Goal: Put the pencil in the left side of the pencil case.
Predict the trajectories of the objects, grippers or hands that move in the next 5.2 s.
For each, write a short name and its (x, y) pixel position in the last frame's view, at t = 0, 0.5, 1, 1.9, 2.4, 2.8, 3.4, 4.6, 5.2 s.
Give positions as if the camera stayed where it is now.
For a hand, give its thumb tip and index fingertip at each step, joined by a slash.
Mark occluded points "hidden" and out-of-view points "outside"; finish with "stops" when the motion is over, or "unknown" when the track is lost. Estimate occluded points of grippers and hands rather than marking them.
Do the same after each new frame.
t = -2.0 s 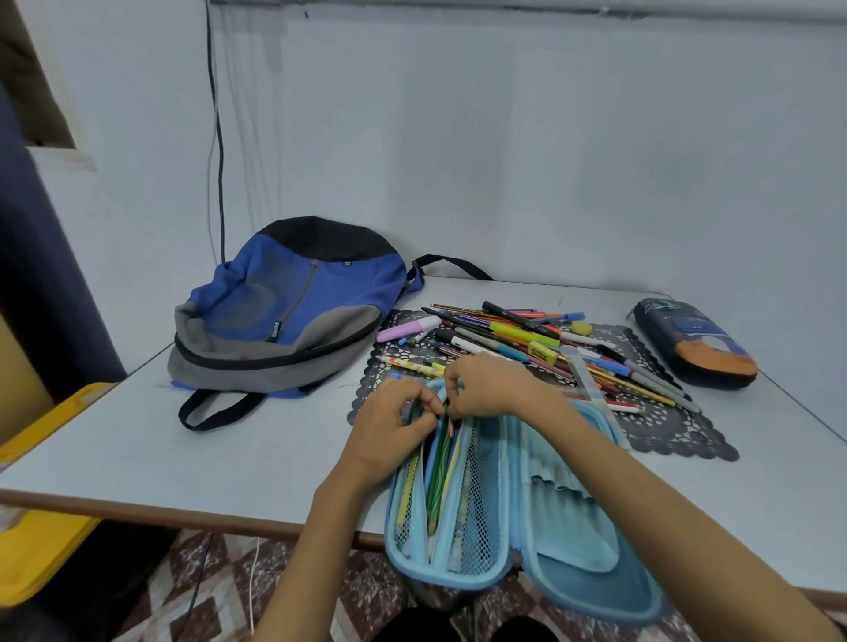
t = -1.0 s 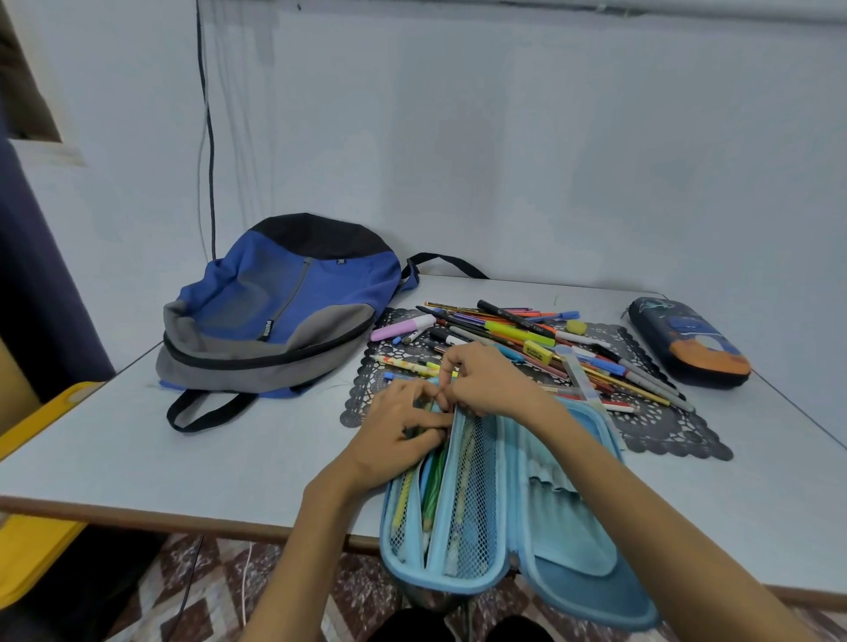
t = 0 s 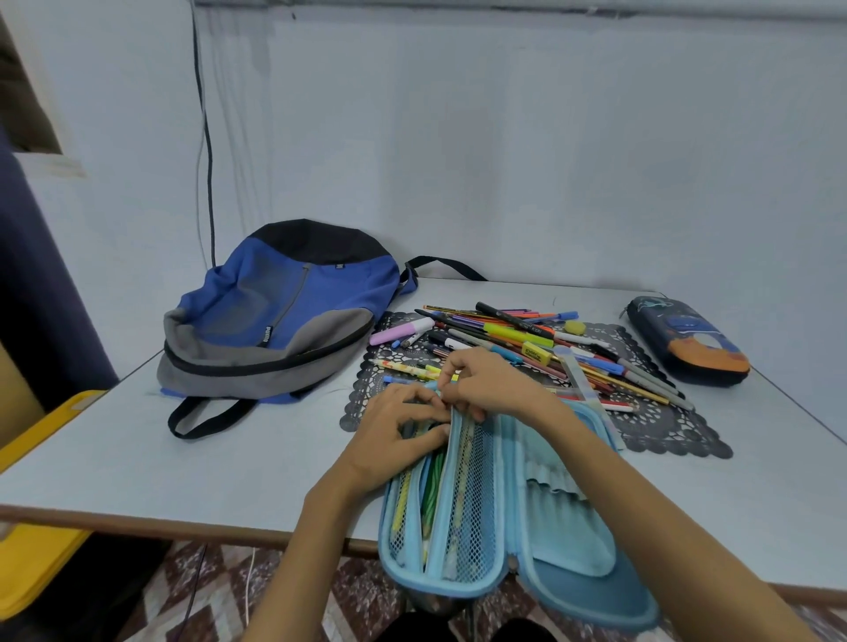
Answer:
dark blue pencil: hidden hidden hidden (443, 311) (442, 378) (447, 426) (453, 443) hidden hidden
left hand: (452, 424)/(458, 424) (441, 416)/(452, 414) (437, 415)/(450, 416) (428, 414)/(443, 415) (428, 415)/(443, 414) (428, 416)/(444, 414) (427, 417)/(444, 418) (448, 436)/(458, 436) (427, 418)/(450, 409)
right hand: (448, 389)/(444, 391) (528, 367)/(520, 373) (515, 371)/(515, 381) (484, 248)/(472, 242) (436, 311)/(425, 311) (428, 365)/(425, 374) (445, 361)/(439, 376) (438, 402)/(435, 391) (560, 367)/(553, 368)

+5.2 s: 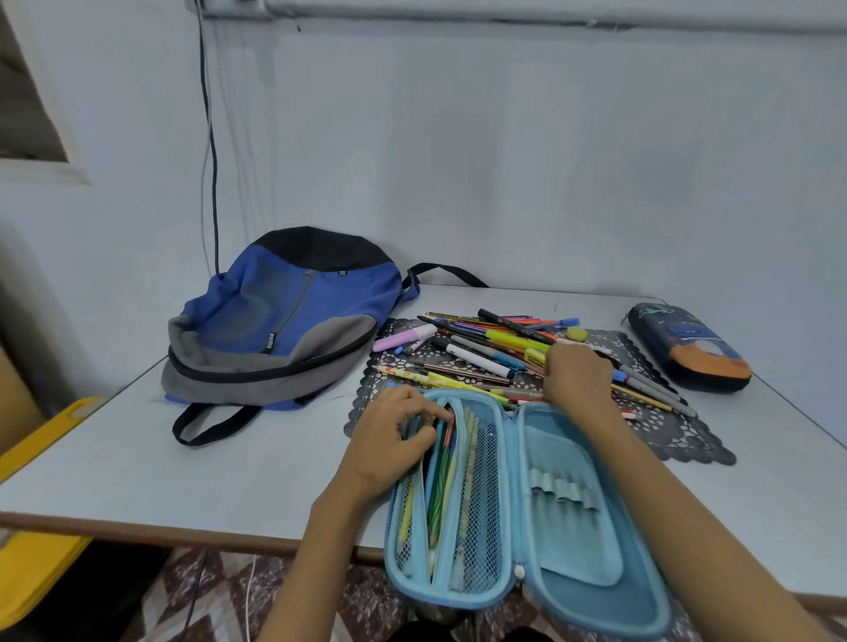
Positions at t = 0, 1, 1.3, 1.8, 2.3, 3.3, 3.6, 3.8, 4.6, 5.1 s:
pink pencil: hidden (479, 327) (437, 396) (446, 405) (457, 432) (470, 488) (473, 501) (476, 503) stops
left hand: (432, 424)/(455, 415) (430, 423)/(447, 416) (433, 424)/(440, 420) (431, 425)/(447, 416) (430, 426)/(449, 418) (432, 424)/(449, 421) (436, 429)/(454, 435) (444, 432)/(464, 436) (449, 445)/(473, 446) (424, 431)/(455, 420)
right hand: (563, 373)/(556, 375) (494, 272)/(489, 265) (421, 340)/(412, 341) (422, 346)/(418, 351) (419, 376)/(421, 363) (437, 400)/(450, 411) (452, 417)/(450, 417) (456, 414)/(455, 410) (451, 405)/(447, 392) (488, 361)/(484, 364)

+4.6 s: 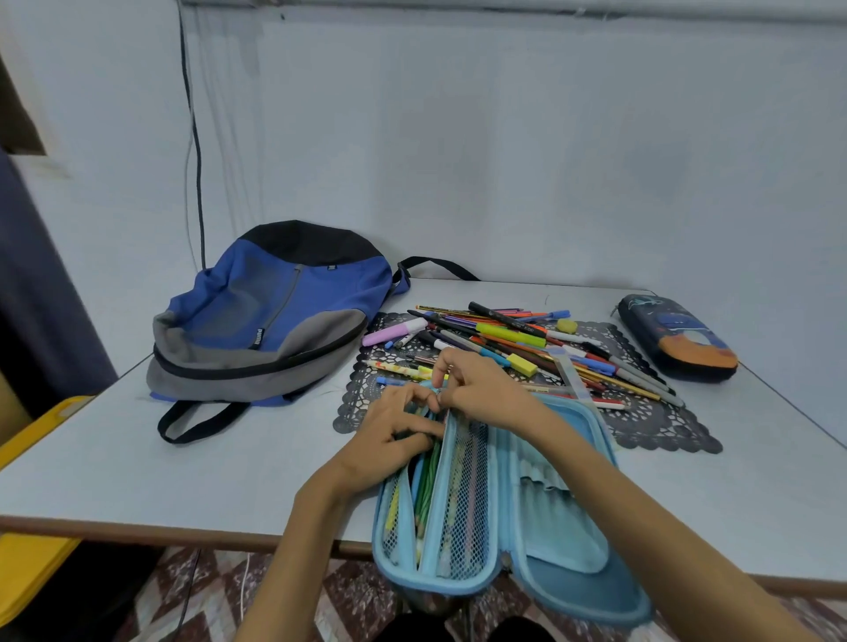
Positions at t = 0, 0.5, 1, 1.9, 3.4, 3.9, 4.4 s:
orange pencil: hidden hidden hidden hidden (431, 436) (432, 436) (422, 408)
left hand: (438, 438)/(463, 439) (413, 424)/(444, 413) (411, 416)/(430, 416) (411, 416)/(428, 413) (423, 415)/(429, 366) (432, 387)/(443, 365) (410, 373)/(405, 349)
right hand: (440, 398)/(436, 385) (478, 354)/(474, 357) (536, 351)/(532, 339) (525, 348)/(513, 342) (423, 418)/(419, 405) (438, 420)/(425, 403) (445, 417)/(437, 401)

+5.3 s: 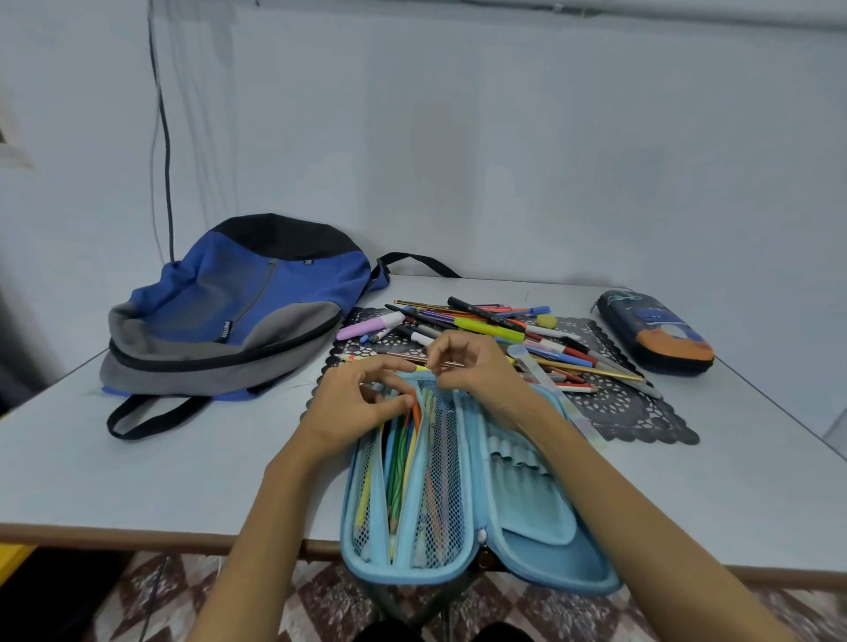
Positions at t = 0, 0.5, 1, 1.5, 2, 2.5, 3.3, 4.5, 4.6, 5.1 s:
orange pencil: (427, 474) (426, 485) (436, 491) stops
ochre yellow pencil: (593, 371) (593, 371) (593, 371) (593, 371) (593, 371) (595, 368) (503, 285) (408, 470) (411, 477) (424, 495)
left hand: (411, 400)/(415, 371) (405, 408)/(406, 390) (426, 415)/(417, 394) (427, 413)/(404, 393) (443, 421)/(412, 400) (424, 405)/(423, 388) (401, 389)/(416, 372) (379, 401)/(398, 349) (380, 400)/(402, 353) (411, 417)/(423, 362)
right hand: (440, 390)/(433, 372) (422, 415)/(412, 416) (418, 405)/(411, 402) (418, 405)/(408, 402) (452, 362)/(437, 356) (559, 360)/(541, 354) (516, 263)/(535, 227) (376, 387)/(381, 383) (384, 391)/(386, 392) (413, 396)/(399, 390)

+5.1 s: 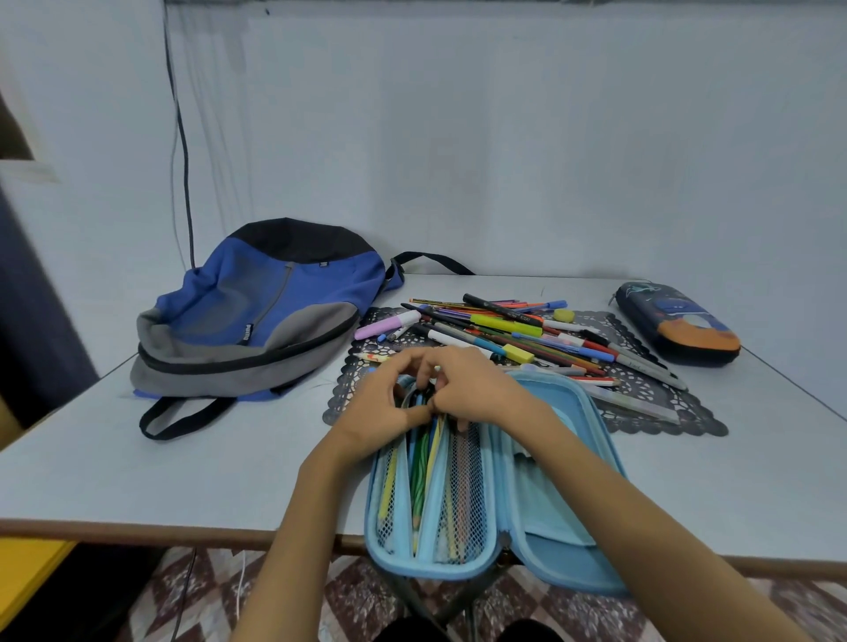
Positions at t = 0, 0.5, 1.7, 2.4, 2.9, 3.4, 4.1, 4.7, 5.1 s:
black pencil with orange end: hidden hidden (572, 359) (489, 311) (407, 373) (415, 407) (448, 463) hidden hidden
left hand: (432, 413)/(442, 358) (436, 418)/(447, 368) (432, 389)/(442, 366) (414, 395)/(443, 363) (409, 396)/(426, 378) (415, 397)/(409, 330) (419, 402)/(435, 354) (450, 408)/(446, 348) (416, 393)/(435, 348)
right hand: (433, 392)/(418, 386) (438, 389)/(414, 385) (570, 368)/(572, 379) (515, 260)/(511, 263) (379, 321)/(383, 327) (380, 361)/(392, 344) (436, 380)/(429, 374) (431, 378)/(427, 370) (581, 356)/(567, 353)

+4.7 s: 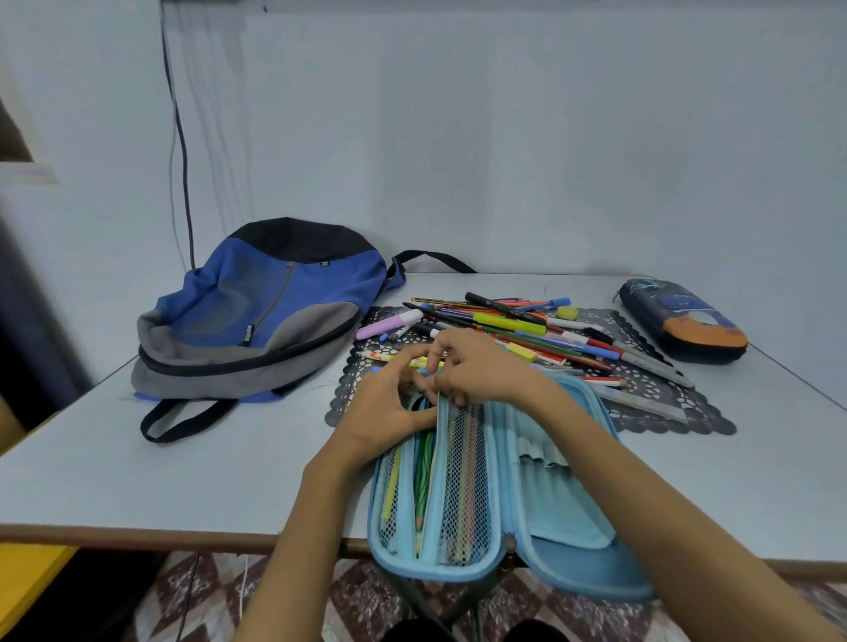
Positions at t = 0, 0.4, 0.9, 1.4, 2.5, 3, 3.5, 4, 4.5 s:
red pencil: hidden hidden (562, 356) (465, 303) (443, 444) (447, 468) (445, 467) hidden hidden
left hand: (454, 409)/(449, 348) (418, 394)/(437, 347) (416, 393)/(435, 349) (417, 392)/(438, 349) (423, 396)/(437, 366) (435, 395)/(445, 380) (434, 396)/(440, 388) (446, 407)/(442, 399) (440, 406)/(442, 400)
right hand: (434, 378)/(430, 370) (586, 354)/(571, 352) (583, 349)/(577, 347) (480, 258)/(502, 219) (430, 376)/(430, 382) (437, 395)/(434, 372) (447, 391)/(440, 368) (440, 388)/(433, 370) (464, 350)/(462, 347)

